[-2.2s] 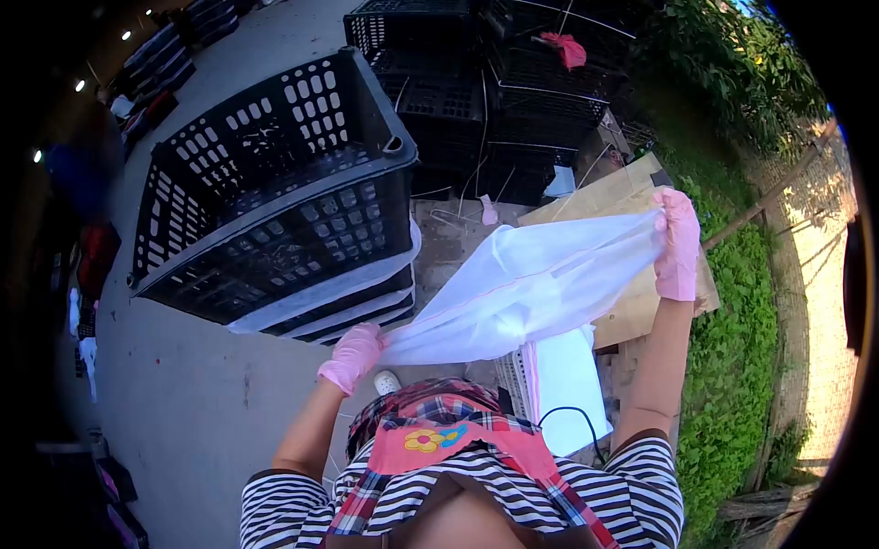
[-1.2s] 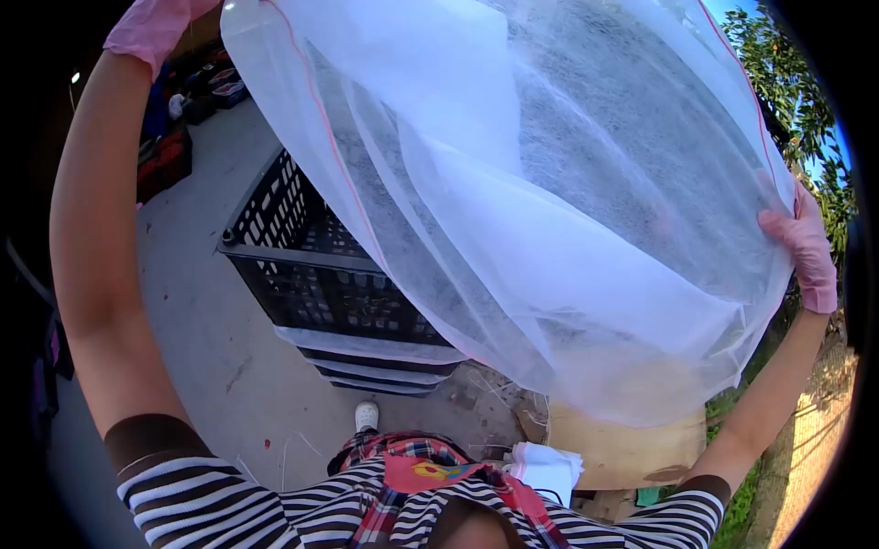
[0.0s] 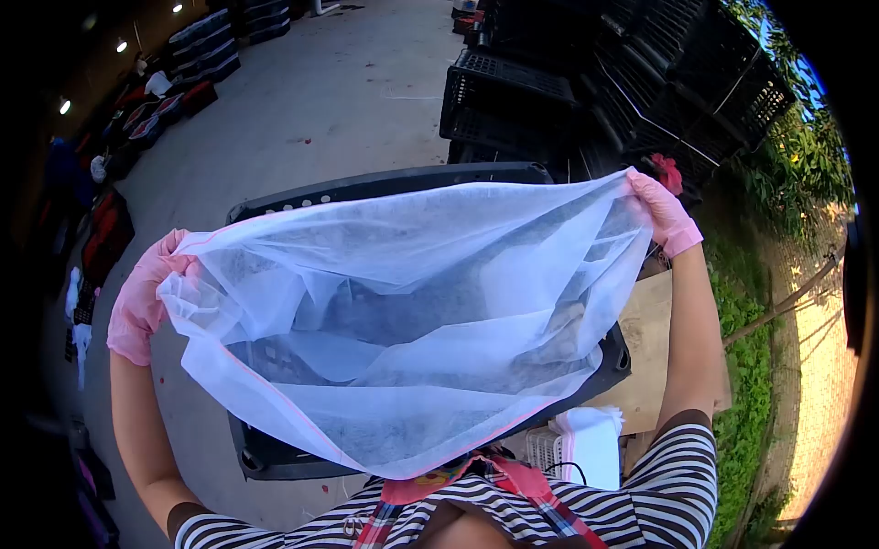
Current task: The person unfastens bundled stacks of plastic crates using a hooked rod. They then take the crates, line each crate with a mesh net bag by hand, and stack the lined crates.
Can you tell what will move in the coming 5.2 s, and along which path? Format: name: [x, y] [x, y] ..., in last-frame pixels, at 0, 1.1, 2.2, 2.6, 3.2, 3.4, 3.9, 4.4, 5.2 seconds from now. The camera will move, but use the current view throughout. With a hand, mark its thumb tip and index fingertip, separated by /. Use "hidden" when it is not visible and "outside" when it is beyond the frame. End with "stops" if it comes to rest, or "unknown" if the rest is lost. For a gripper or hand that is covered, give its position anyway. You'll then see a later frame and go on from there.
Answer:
white mesh bag: [405, 323] [397, 296] [479, 348] [509, 377] [500, 375] [466, 347] [428, 312] [513, 300] [498, 403]
black plastic crate: [419, 327] [419, 327] [419, 327] [419, 327] [419, 327] [419, 327] [419, 327] [499, 301] [489, 402]
left hand: [196, 250]/[198, 243] [192, 333]/[197, 323] [253, 481]/[240, 479] [256, 489]/[258, 483] [255, 474]/[236, 461] [350, 432]/[334, 400] [368, 388]/[381, 310] [270, 395]/[239, 361] outside/[291, 535]
right hand: [628, 174]/[620, 180] [624, 275]/[602, 255] [660, 354]/[660, 331] [654, 377]/[658, 378] [627, 403]/[638, 381] [591, 382]/[570, 344] [495, 330]/[480, 307] [605, 328]/[603, 258] [575, 346]/[537, 267]

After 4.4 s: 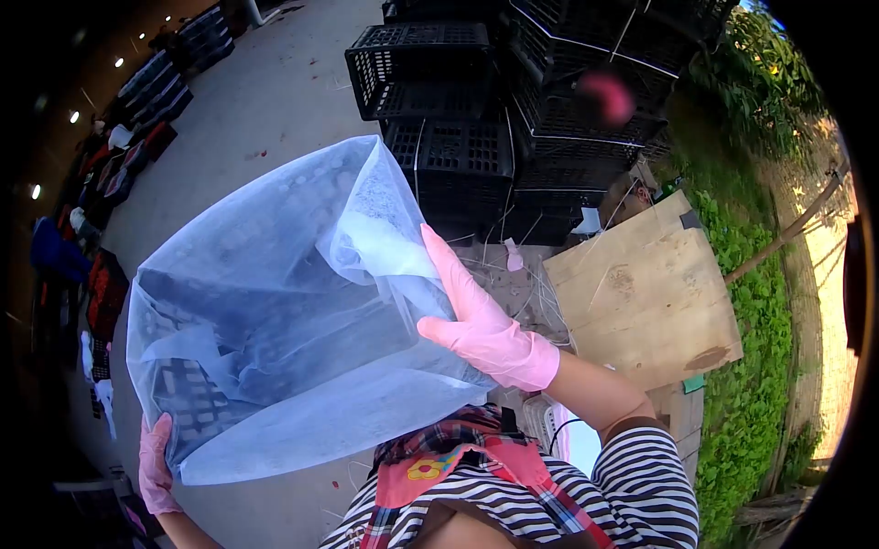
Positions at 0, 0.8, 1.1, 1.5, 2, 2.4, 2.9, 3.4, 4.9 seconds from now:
white mesh bag: [295, 316] [254, 427] [234, 493] outside [199, 513] hidden hidden hidden hidden
black plastic crate: [295, 316] [257, 421] [241, 484] outside [214, 497] hidden hidden hidden hidden
stack of lined black crates: hidden hidden hidden [299, 469] [310, 450] stops
white plastic strap: hidden [423, 176] [423, 176] [423, 176] [423, 176] [423, 176] [439, 191] [584, 357] hidden
black plastic crate: [446, 165] [446, 165] [446, 165] [446, 165] [446, 165] [446, 165] [446, 165] [446, 165] [419, 277]
left hand: [163, 414]/[153, 391] [221, 540]/[215, 523] outside outside [378, 514]/[382, 513] [327, 277]/[328, 280] [359, 214]/[361, 221] [410, 176]/[413, 161] [409, 286]/[403, 278]
right hand: [426, 331]/[430, 232] [381, 358]/[330, 268] [300, 430]/[250, 362] [262, 535]/[248, 520] [219, 470]/[213, 456] [410, 181]/[419, 189] [446, 211]/[445, 221] [747, 419]/[749, 431] [469, 231]/[475, 229]

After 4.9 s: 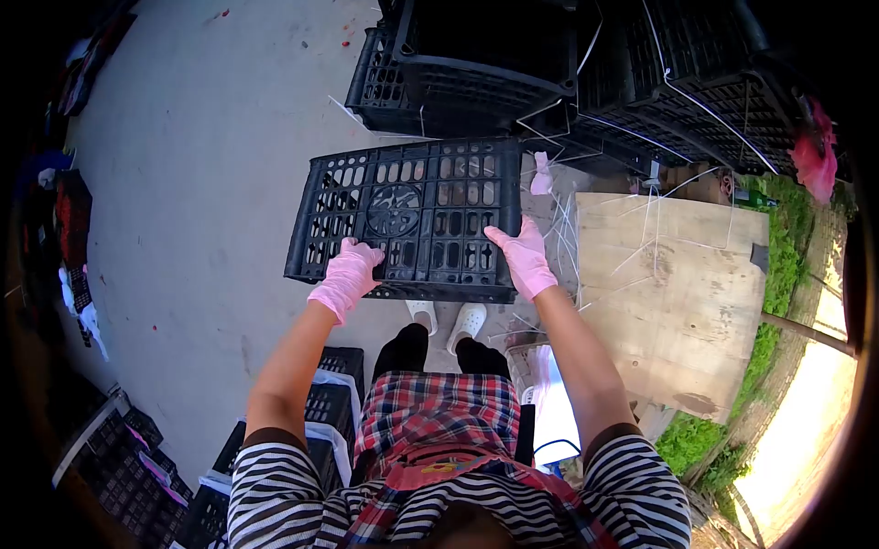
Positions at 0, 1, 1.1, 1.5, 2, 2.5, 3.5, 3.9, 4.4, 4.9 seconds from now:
black plastic crate: [405, 220] [419, 266] stops
white mesh bag: hidden [568, 386] [566, 391] [581, 402] [538, 379] [469, 350] [394, 274] [422, 272] [414, 259] [422, 251]
left hand: [378, 288]/[372, 264] [441, 389]/[444, 382] [446, 391]/[449, 385] [533, 413]/[529, 406] [479, 359]/[473, 351] [429, 356]/[432, 348] [386, 316]/[379, 305] [356, 290]/[354, 276] [312, 260]/[311, 256] [309, 207]/[311, 208]
right hand: [490, 228]/[501, 216] [549, 389]/[555, 391] [553, 391]/[555, 392] [579, 408]/[574, 404] [589, 381]/[584, 377] [536, 343]/[537, 328] [447, 292]/[452, 286] [509, 275]/[510, 273] [523, 258]/[519, 253] [526, 236]/[522, 235]

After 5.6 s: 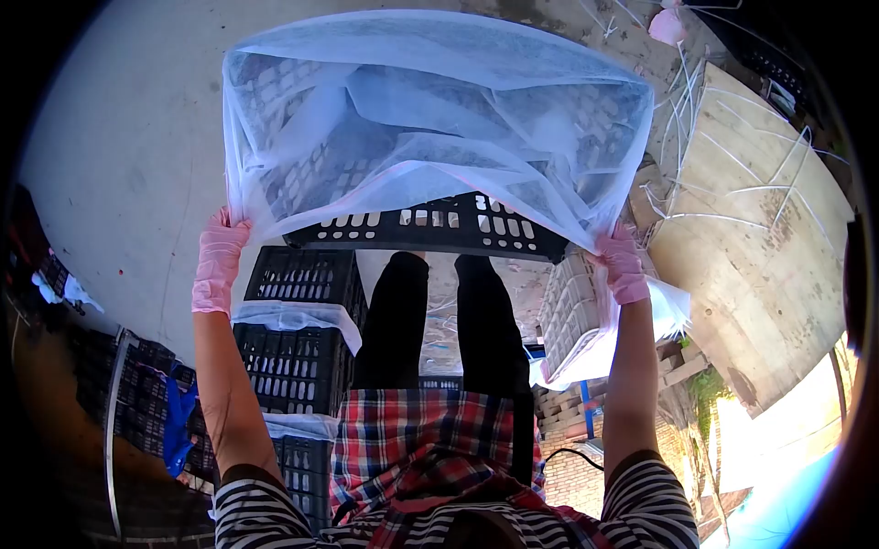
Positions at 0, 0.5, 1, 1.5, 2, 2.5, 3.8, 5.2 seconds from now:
white mesh bag: [429, 124] [435, 154] [436, 136] [433, 145] stops
black plastic crate: hidden hidden hidden hidden hidden hidden [424, 351] [500, 338]
left hand: [253, 218]/[249, 209] [280, 242]/[281, 243] [271, 227]/[272, 223] [241, 353]/[257, 315] [348, 541]/[345, 506] unknown
right hand: [588, 243]/[589, 223] [574, 254]/[574, 245] [578, 231]/[575, 221] unknown

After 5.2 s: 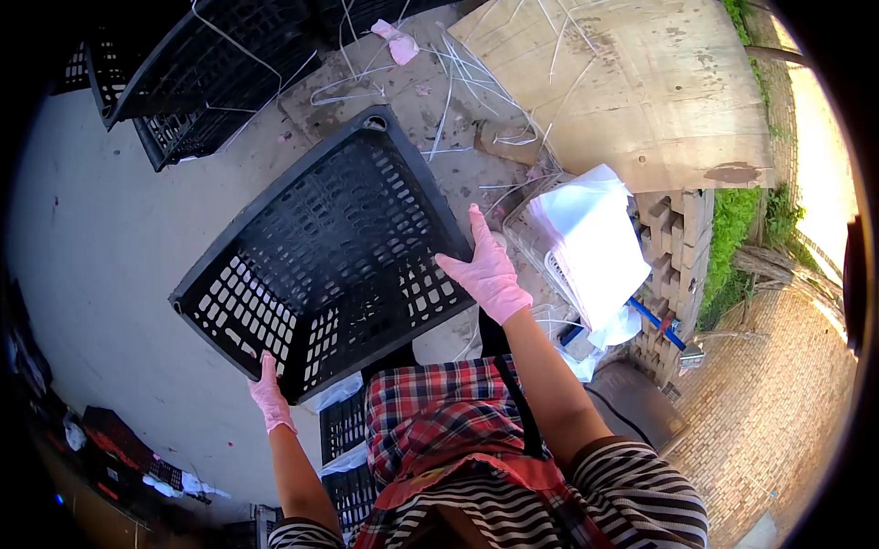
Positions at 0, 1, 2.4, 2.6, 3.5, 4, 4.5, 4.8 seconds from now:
white mesh bag: [591, 240] [591, 240] [647, 276] [680, 289] [324, 465] [373, 325] [298, 307] [322, 297]
left hand: [265, 357]/[257, 357] [288, 375]/[270, 384] [704, 307]/[700, 300] [731, 412]/[726, 406] outside [357, 404]/[349, 381] [211, 381]/[210, 372] [230, 381]/[230, 381]
right hand: [439, 256]/[471, 206] [455, 267]/[457, 248] [713, 308]/[705, 304] [785, 323]/[776, 314] [716, 211]/[710, 170] [434, 350]/[421, 327] [422, 228]/[412, 212] [484, 186]/[477, 177]

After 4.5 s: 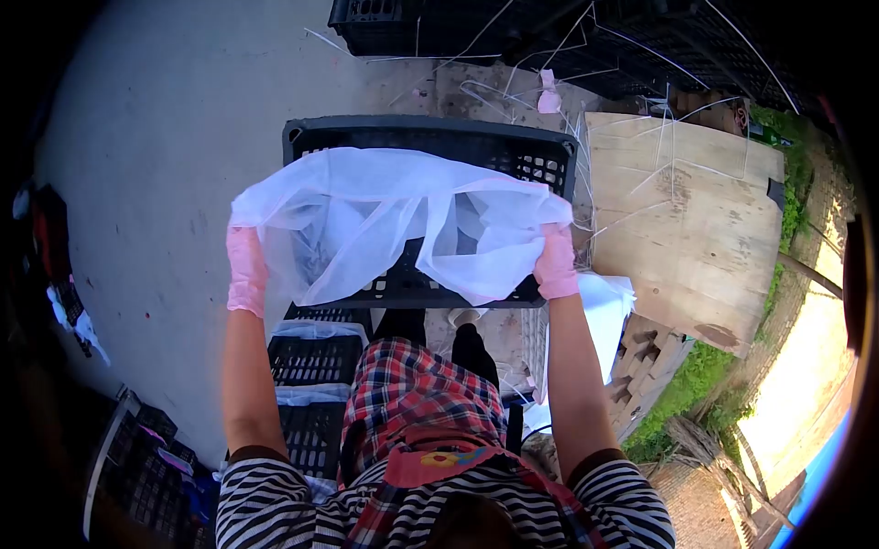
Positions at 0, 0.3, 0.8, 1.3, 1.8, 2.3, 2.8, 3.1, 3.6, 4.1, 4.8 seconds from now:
white mesh bag: [401, 220] [418, 226] [424, 166] [416, 200] [435, 222] [437, 208] [420, 200] [428, 202] stops
white mesh bag: [602, 316] [602, 316] [602, 316] [602, 316] [602, 316] [602, 316] [602, 316] [599, 326] [661, 369] [624, 474] [615, 244]
left hand: [265, 220]/[266, 212] [268, 238]/[262, 239] [268, 113]/[276, 115] [286, 286]/[281, 280] [302, 307]/[303, 307] [387, 213]/[378, 184] [415, 201]/[419, 169] [428, 266]/[427, 241] [622, 379]/[629, 346] [628, 460]/[634, 444] [588, 326]/[588, 318]
right hand: [551, 230]/[548, 216] [592, 233]/[591, 225] [595, 136]/[588, 141] [563, 282]/[563, 274] [555, 289]/[547, 283] [494, 255]/[496, 241] [576, 315]/[578, 313] [577, 319]/[580, 322] [653, 363]/[645, 364] [739, 339]/[722, 332] [602, 9]/[594, 0]

